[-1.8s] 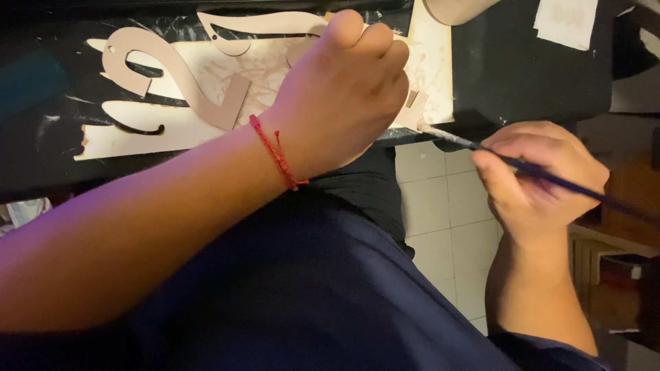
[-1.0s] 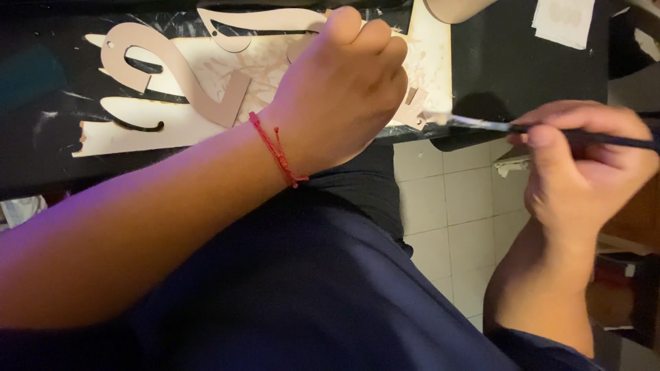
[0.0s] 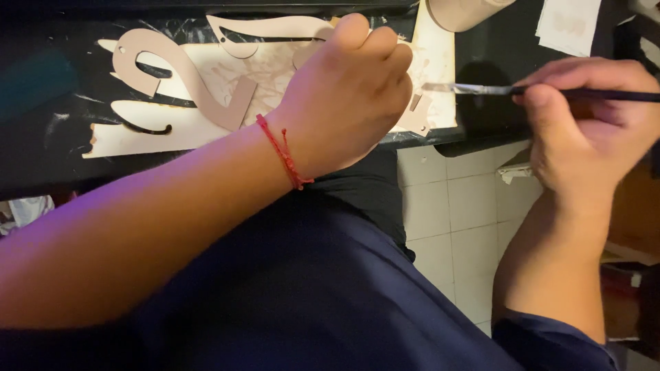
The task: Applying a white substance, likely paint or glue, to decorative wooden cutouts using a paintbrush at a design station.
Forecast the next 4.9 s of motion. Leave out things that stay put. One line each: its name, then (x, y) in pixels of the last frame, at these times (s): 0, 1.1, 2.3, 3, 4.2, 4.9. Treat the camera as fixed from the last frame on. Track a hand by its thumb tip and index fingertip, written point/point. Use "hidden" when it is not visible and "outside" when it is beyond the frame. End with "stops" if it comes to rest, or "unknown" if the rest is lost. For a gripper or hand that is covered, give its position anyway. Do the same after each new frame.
black-handled paintbrush: (562, 93) (627, 155) (618, 188) (557, 150) (503, 167) (524, 184)
wooden number 1 cutout: (410, 120) (436, 74) (434, 57) (406, 56) stops
curly wooden letter J cutout: (286, 26) (286, 26) (286, 26) (286, 26) (345, 127) (443, 119)
left hand: (368, 86)/(370, 107) (379, 60)/(389, 72) (384, 30)/(390, 51) outside/(143, 5) (322, 161)/(298, 147) unknown
right hand: (529, 78)/(554, 85) (654, 161)/(643, 155) (639, 193)/(636, 191) (590, 166)/(567, 157) (543, 174)/(511, 159) (468, 164)/(455, 166)

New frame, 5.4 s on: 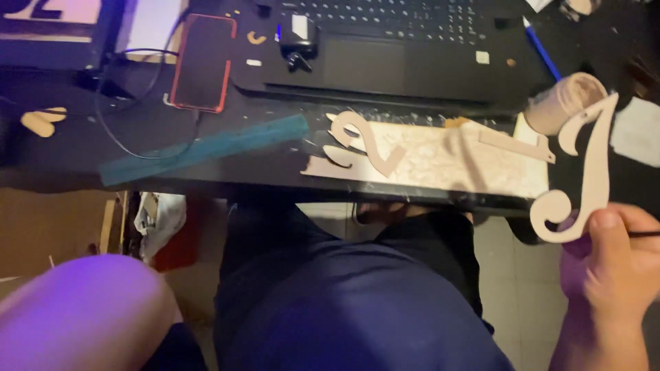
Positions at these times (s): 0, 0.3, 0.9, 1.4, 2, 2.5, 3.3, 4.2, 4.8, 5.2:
black-handled paintbrush: (641, 234) (631, 235) (604, 239) (581, 218) (609, 240) (587, 244) (518, 210) (490, 197) outside outside
curly wooden letter J cutout: (595, 173) (591, 178) (583, 165) (554, 164) (579, 187) (563, 188) (484, 181) (460, 166) (475, 165) (484, 154)
wooden number 2 cutout: (368, 138) (368, 138) (368, 138) (368, 138) (368, 138) (368, 138) (375, 165) (364, 151) (357, 141) (357, 141)
right hand: (603, 213)/(589, 217) (595, 218)/(579, 223) (578, 208)/(554, 215) (547, 200)/(535, 221) (557, 220)/(554, 247) (549, 224)/(551, 243) (488, 206)/(490, 220) (468, 192)/(457, 195) outside (646, 93)/(652, 86)

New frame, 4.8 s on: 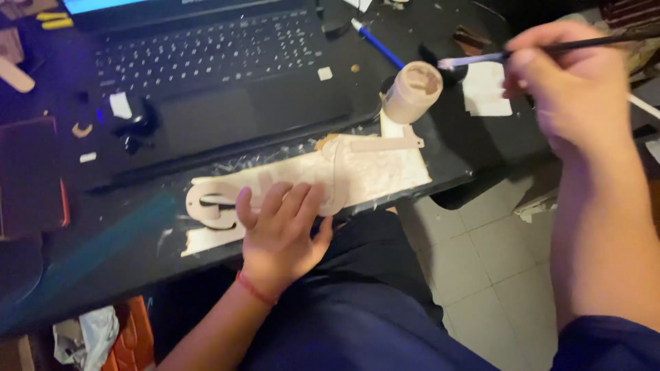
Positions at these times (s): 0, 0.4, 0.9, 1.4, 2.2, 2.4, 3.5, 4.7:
black-handled paintbrush: (557, 47) (496, 39) (475, 57) (502, 38) (405, 174) (407, 183) (424, 198) (433, 187)
curly wooden letter J cutout: (338, 177) (344, 165) (342, 167) (342, 164) (327, 177) (327, 176) (328, 174) (333, 177)
left hand: (326, 213)/(320, 192) (334, 204)/(325, 176) (335, 202)/(323, 178) (334, 200)/(323, 180) (317, 211)/(306, 205) (319, 212)/(307, 205) (309, 212)/(306, 205) (311, 205)/(308, 207)
right hand: (515, 55)/(515, 44) (459, 56)/(461, 48) (443, 64)/(445, 59) (482, 38)/(487, 44) (379, 173)/(389, 170) (375, 181)/(384, 177) (402, 196)/(410, 187) (408, 186)/(412, 183)

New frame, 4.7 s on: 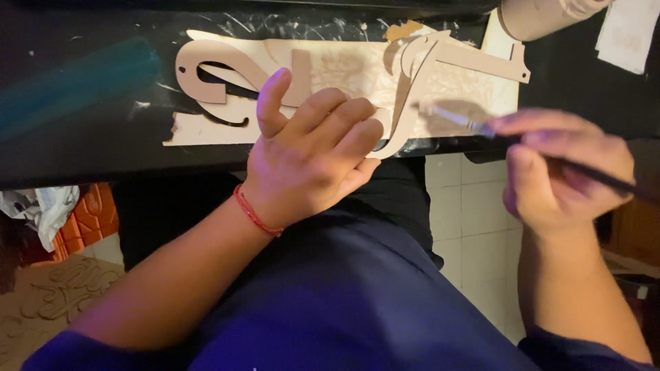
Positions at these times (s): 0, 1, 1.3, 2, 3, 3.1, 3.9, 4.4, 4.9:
black-handled paintbrush: (557, 161) (530, 192) (521, 199) (520, 204) (506, 206) (498, 220) (577, 201) (643, 135) (564, 222)
curly wooden letter J cutout: (412, 101) (412, 102) (411, 100) (412, 100) (412, 104) (409, 105) (423, 114) (459, 185) (429, 278)
left hand: (362, 132)/(363, 135) (361, 134)/(361, 137) (357, 131)/(357, 138) (358, 125)/(356, 143) (361, 128)/(359, 142) (361, 126)/(355, 145) (378, 148)/(357, 159) (391, 260)/(357, 246) outside/(388, 332)
right hand: (516, 147)/(523, 144) (484, 177)/(497, 175) (460, 177)/(472, 174) (479, 186)/(491, 184) (463, 188)/(476, 187) (448, 197)/(459, 194) (598, 211)/(608, 202) (577, 137)/(557, 112) (460, 244)/(461, 230)

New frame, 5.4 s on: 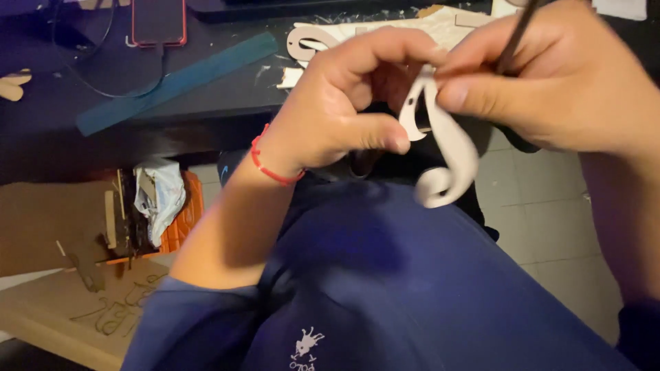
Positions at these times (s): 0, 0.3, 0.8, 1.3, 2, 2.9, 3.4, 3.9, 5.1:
black-handled paintbrush: (514, 43) (573, 131) (622, 202) (551, 158) (565, 167) (631, 206) (596, 222) (554, 167) (488, 178)
curly wooden letter J cutout: (452, 139) (411, 149) (427, 159) (470, 157) (461, 162) (496, 140) (406, 113) (373, 101) (372, 110)
left hand: (407, 137)/(428, 62) (366, 102)/(403, 112) (429, 127)/(440, 132) (464, 135)/(487, 127) (464, 134)/(508, 124) (433, 197)/(435, 110) (309, 83)/(359, 55) (294, 51)/(356, 27) (301, 60)/(368, 35)
right hand: (448, 88)/(444, 79) (599, 75)/(584, 92) (653, 186)/(631, 183) (515, 158)/(494, 162) (493, 207)/(534, 96) (513, 218)/outside (517, 205)/(604, 144) (587, 199)/(585, 192) (486, 175)/(509, 190)

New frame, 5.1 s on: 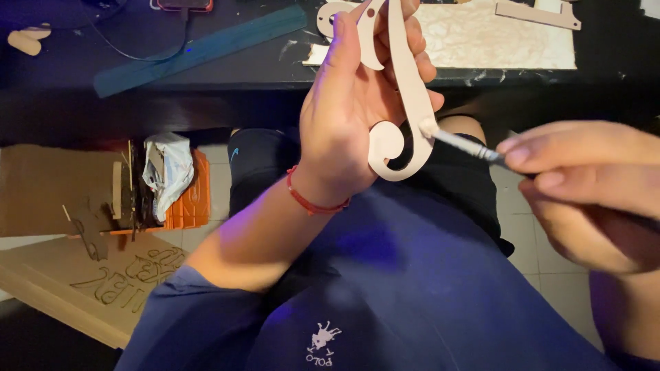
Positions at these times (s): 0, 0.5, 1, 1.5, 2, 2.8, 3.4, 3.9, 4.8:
black-handled paintbrush: (526, 171) (527, 263) (530, 244) (541, 208) (542, 201) (545, 224) (528, 193) (484, 235) (512, 171)
curly wooden letter J cutout: (410, 88) (396, 89) (400, 90) (416, 122) (417, 124) (395, 90) (405, 84) (385, 92) (400, 97)
left hand: (342, 24)/(416, 4) (315, 36)/(371, 26) (310, 44)/(364, 21) (369, 144)/(430, 82) (373, 153)/(436, 98) (312, 35)/(365, 34) (324, 51)/(352, 11) (299, 63)/(334, 15) (314, 79)/(349, 21)
right hand: (524, 168)/(549, 186) (485, 239)/(481, 223) (493, 240)/(508, 233) (552, 220)/(576, 214) (549, 210)/(574, 202) (561, 240)/(589, 244) (515, 198)/(554, 210) (458, 226)/(462, 225) (514, 170)/(525, 167)

